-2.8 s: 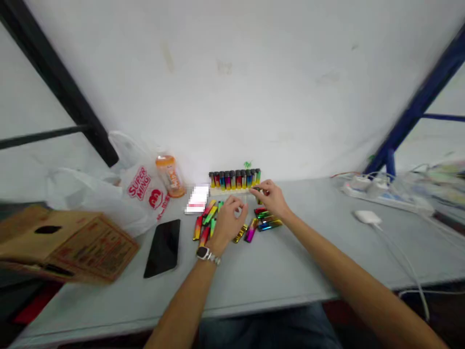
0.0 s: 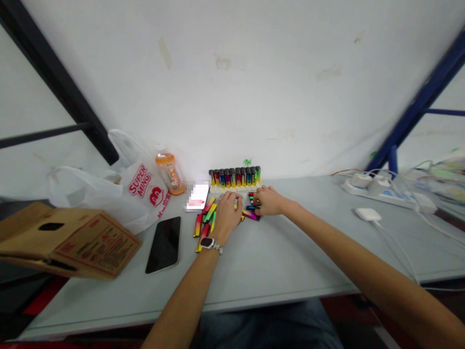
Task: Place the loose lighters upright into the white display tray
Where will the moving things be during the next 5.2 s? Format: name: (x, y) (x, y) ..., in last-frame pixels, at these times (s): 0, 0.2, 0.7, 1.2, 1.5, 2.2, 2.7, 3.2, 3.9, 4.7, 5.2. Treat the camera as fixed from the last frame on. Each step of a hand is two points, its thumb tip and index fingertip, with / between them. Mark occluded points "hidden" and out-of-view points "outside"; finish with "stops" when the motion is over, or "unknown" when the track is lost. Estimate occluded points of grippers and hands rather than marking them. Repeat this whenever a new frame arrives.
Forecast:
blue and gold lighter: (254, 207) (248, 194) (236, 203) (236, 204) (233, 205) (224, 203) (218, 202) (211, 181) stops
green and gold lighter: (213, 222) (213, 222) (213, 222) (213, 222) (213, 222) (213, 222) (213, 222) (213, 222) (219, 208) (227, 192) (236, 195)
left hand: (239, 199)/(242, 201) (236, 193)/(239, 195) (245, 196)/(245, 207) (243, 199)/(242, 210) (240, 197)/(240, 211) unknown
right hand: (256, 212)/(256, 207) (245, 200)/(250, 204) (247, 205)/(245, 194) (251, 211)/(245, 202) (250, 212)/(245, 204) (241, 209)/(234, 198) (221, 204)/(222, 203) (210, 177)/(212, 175) (211, 175)/(216, 176) (238, 188)/(237, 189) (234, 199)/(233, 197)

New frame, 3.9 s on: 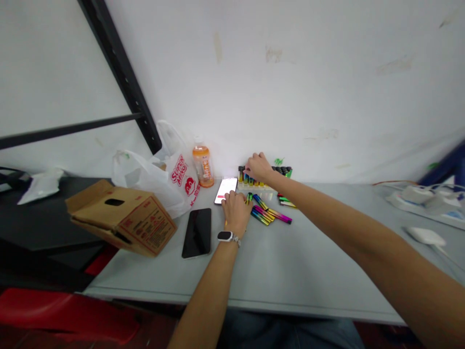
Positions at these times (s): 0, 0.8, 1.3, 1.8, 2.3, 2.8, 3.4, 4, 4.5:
green and gold lighter: (254, 205) (265, 189) (278, 193) (284, 197) (291, 202) (292, 201) (287, 204) (255, 176) (253, 177)
left hand: (251, 201)/(246, 202) (263, 194)/(262, 192) (275, 203)/(276, 205) (255, 183)/(269, 194) (259, 183)/(273, 199) (260, 184)/(275, 200) (283, 198)/(279, 196) (254, 172)/(256, 171) (253, 173)/(255, 172)
right hand: (245, 170)/(248, 171) (276, 186)/(273, 186) (274, 196)/(271, 194) unknown

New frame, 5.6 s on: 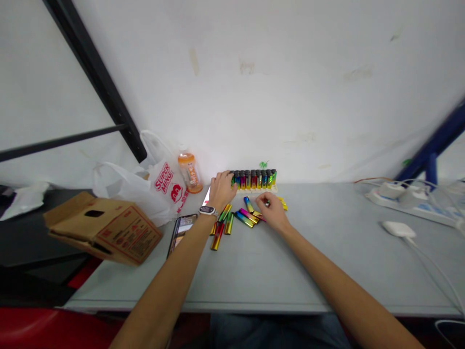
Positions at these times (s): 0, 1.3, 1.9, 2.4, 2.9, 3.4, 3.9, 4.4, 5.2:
blue and gold lighter: (248, 205) (265, 204) (264, 207) (262, 206) (259, 206) (244, 197) (231, 183) stops
left hand: (235, 183)/(235, 177) (247, 195)/(249, 204) (253, 197)/(256, 209) (253, 197)/(255, 209) (260, 198)/(257, 199) (243, 191)/(241, 190) (232, 182)/(234, 179) (232, 180)/(234, 179) (228, 186)/(234, 176)
right hand: (258, 199)/(258, 204) (266, 190)/(262, 211) (270, 190)/(263, 211) (263, 195)/(260, 212) (260, 193)/(254, 204) (249, 204)/(250, 196) (250, 203)/(250, 202) (254, 203)/(253, 204) (256, 216)/(261, 217)

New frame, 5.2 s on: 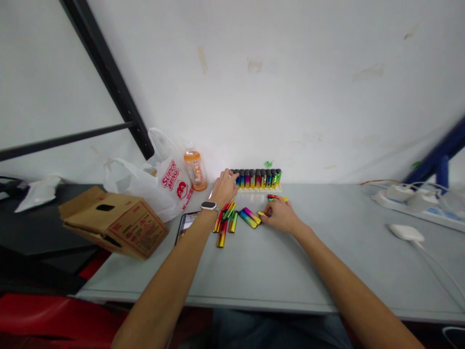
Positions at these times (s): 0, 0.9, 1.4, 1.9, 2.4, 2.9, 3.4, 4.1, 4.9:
pink and gold lighter: (264, 213) (274, 191) (271, 207) (275, 203) (273, 203) (273, 205) (274, 205) (259, 204) (230, 180)
left hand: (233, 185)/(239, 175) (255, 195)/(258, 197) (254, 194)/(257, 199) (256, 195)/(259, 201) (256, 194)/(258, 200) (256, 195)/(259, 201) (256, 195)/(259, 201) (261, 205)/(260, 202) (233, 177)/(234, 176)
right hand: (260, 215)/(266, 216) (271, 190)/(271, 192) (271, 191)/(270, 203) (270, 190)/(269, 204) (262, 196)/(267, 209) (264, 201)/(270, 211) (268, 202)/(268, 210) unknown

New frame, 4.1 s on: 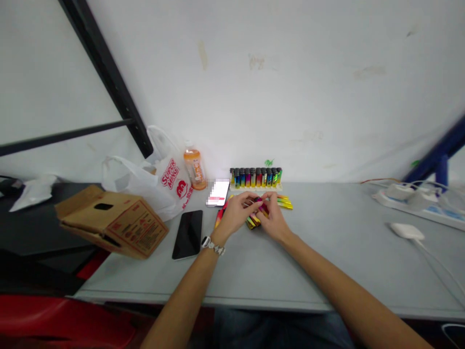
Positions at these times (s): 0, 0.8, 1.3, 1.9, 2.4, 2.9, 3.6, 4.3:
pink and gold lighter: (261, 203) (231, 179) stops
purple and gold lighter: (255, 219) (255, 219) (255, 219) (255, 219) (255, 219) (252, 215) (269, 199) (268, 206)
left hand: (263, 203)/(261, 200) (233, 176)/(234, 174) (231, 173)/(232, 173) (232, 172)/(233, 173) (231, 174)/(233, 174) (224, 180)/(232, 173) (250, 195)/(255, 193) (256, 201)/(262, 200)

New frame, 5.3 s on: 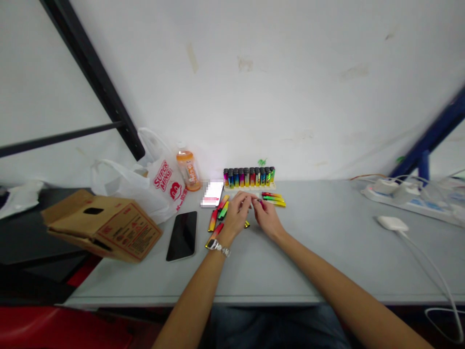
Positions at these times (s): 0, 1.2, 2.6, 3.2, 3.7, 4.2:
purple and gold lighter: (258, 202) (225, 179) stops
blue and gold lighter: (246, 224) (246, 224) (239, 216) (254, 202) (261, 204) (259, 206)
left hand: (252, 198)/(257, 201) (226, 177)/(229, 175) (220, 179)/(227, 172) (243, 196)/(246, 196) (247, 203)/(253, 202) (247, 202)/(254, 202)
right hand: (252, 200)/(252, 211) (243, 216)/(243, 212) (238, 218)/(243, 217) (250, 202)/(252, 199) (254, 200)/(256, 211) (257, 196)/(257, 213)

